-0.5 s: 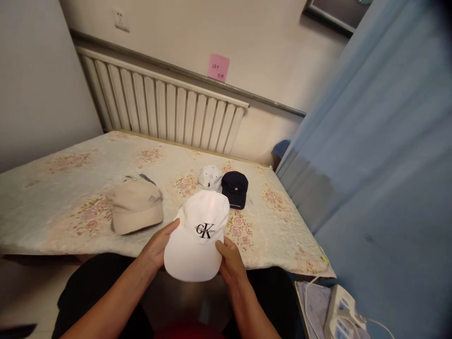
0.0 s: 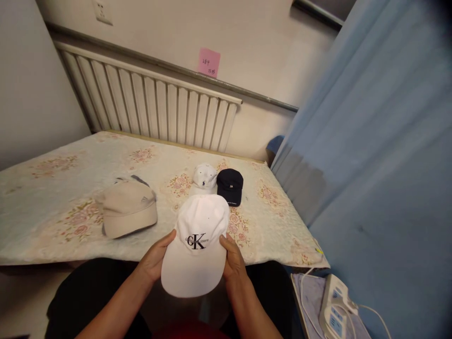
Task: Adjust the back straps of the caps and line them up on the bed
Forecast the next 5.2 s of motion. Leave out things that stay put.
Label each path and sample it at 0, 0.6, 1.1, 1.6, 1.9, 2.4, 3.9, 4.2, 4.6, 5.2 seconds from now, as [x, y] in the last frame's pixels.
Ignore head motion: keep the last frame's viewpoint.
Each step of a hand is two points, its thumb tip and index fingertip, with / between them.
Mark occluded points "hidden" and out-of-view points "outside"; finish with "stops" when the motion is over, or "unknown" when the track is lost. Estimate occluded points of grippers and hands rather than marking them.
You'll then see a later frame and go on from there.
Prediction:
white cap with black CK logo: [198, 240] [204, 230] [209, 217] [206, 221] [206, 220] [200, 215] [197, 225] stops
left hand: [182, 233]/[196, 236] [179, 241]/[188, 237] [185, 251]/[184, 238] [175, 251]/[173, 238] [170, 246]/[170, 234] [182, 225]/[189, 215] [177, 233]/[183, 219] [175, 232]/[184, 219] [182, 232]/[187, 216] [194, 241]/[197, 221]
right hand: [220, 236]/[218, 226] [227, 223]/[222, 215] [216, 221]/[216, 211] [227, 216]/[228, 206] [231, 214]/[230, 206] [211, 218]/[211, 205] [218, 222]/[216, 215] [213, 225]/[218, 224] [215, 223]/[217, 220] [214, 224]/[212, 217]

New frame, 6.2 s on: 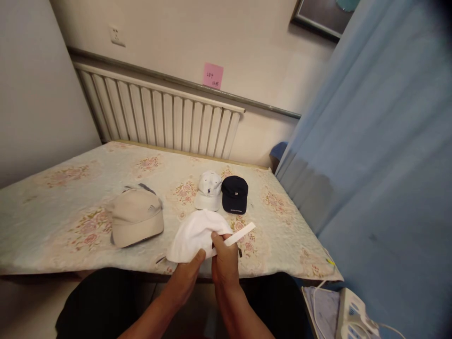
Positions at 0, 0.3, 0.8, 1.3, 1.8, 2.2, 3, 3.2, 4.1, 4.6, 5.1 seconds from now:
white cap with black CK logo: [198, 234] [198, 231] [194, 224] [194, 223] [192, 224] [190, 224] [187, 228] stops
left hand: [203, 248]/[202, 228] [200, 239]/[200, 224] [191, 230]/[199, 220] [190, 229]/[191, 216] [190, 230]/[196, 219] [190, 230]/[200, 229] [206, 244]/[208, 236] [209, 246]/[209, 238] [207, 243]/[206, 247] [199, 240]/[203, 241] [205, 246]/[206, 244]
right hand: [214, 232]/[212, 233] [214, 233]/[211, 229] [214, 243]/[212, 235] [233, 250]/[234, 245] [232, 247]/[231, 233] [229, 244]/[226, 234] [217, 249]/[211, 242] [215, 248]/[208, 241] [213, 250]/[206, 240] [219, 245]/[215, 239] [215, 246]/[213, 238]

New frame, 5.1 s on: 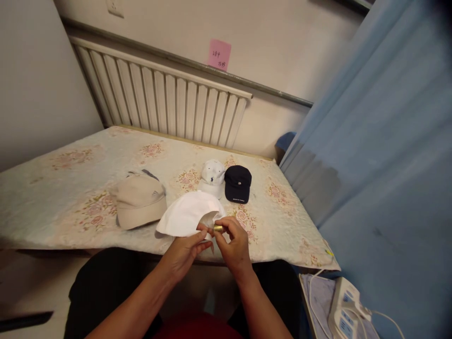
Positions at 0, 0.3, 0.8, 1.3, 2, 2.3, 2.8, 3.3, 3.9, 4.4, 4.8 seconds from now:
left hand: [207, 231]/[208, 230] [209, 233]/[213, 231] [205, 228]/[208, 227] [198, 225]/[200, 227] [183, 222]/[187, 222] [180, 215]/[183, 212] [179, 217]/[182, 212] [177, 223]/[180, 212] [151, 212]/[164, 199] stops
right hand: [217, 232]/[215, 225] [218, 232]/[213, 225] [219, 234]/[214, 227] [222, 232]/[217, 224] [223, 232]/[217, 225] [218, 235]/[215, 226] [218, 229]/[208, 234] [221, 214]/[205, 212] [222, 217]/[216, 212] [221, 218]/[216, 214] [222, 216]/[213, 211]

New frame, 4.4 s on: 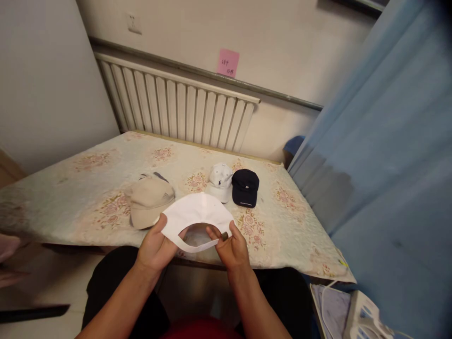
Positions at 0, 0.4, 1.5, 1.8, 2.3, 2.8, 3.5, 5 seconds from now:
left hand: [165, 213]/[176, 203] [167, 214]/[176, 203] [178, 226]/[191, 209] [178, 228]/[191, 210] [178, 228]/[191, 211] [182, 226]/[194, 214] [191, 228]/[191, 231] [208, 240]/[211, 242]
right hand: [230, 221]/[225, 216] [230, 219]/[222, 214] [224, 229]/[223, 214] [224, 229]/[221, 215] [225, 229]/[218, 221] [224, 229]/[219, 224] [225, 227]/[218, 228] [222, 225]/[216, 222]

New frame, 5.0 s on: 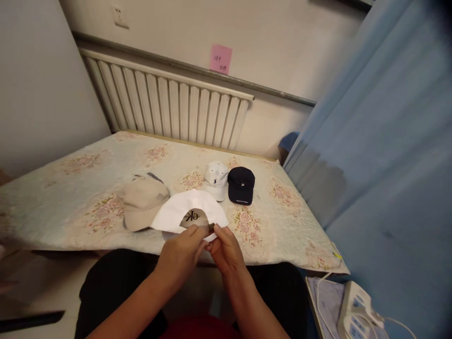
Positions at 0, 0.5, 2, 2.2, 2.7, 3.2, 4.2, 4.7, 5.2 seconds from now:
left hand: [203, 240]/[206, 242] [202, 237]/[201, 242] [210, 231]/[206, 239] [211, 238]/[207, 234] [202, 233]/[202, 245] [204, 236]/[200, 249] [210, 237]/[204, 250] [207, 235]/[202, 245] [203, 237]/[201, 243]
right hand: [216, 224]/[211, 222] [218, 222]/[218, 223] [213, 226]/[208, 228] [215, 226]/[211, 228] [217, 226]/[219, 233] [217, 226]/[219, 233] [213, 229]/[214, 236] [208, 235]/[211, 236] [209, 233]/[210, 240]

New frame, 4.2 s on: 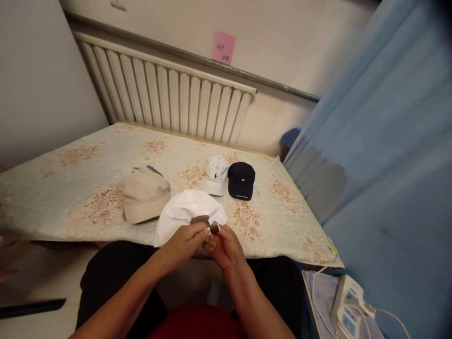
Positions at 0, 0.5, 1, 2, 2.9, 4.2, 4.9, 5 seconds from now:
left hand: [210, 230]/[205, 243] [207, 229]/[202, 238] [204, 230]/[202, 236] [176, 230]/[185, 219] [195, 235]/[195, 237] [198, 235]/[196, 242] [170, 227]/[179, 214] [170, 226]/[178, 213]
right hand: [213, 222]/[214, 230] [209, 228]/[211, 230] [210, 226]/[211, 234] [214, 225]/[219, 228] [208, 229]/[212, 231] [202, 233]/[205, 239] [207, 228]/[209, 230] [209, 228]/[208, 229]

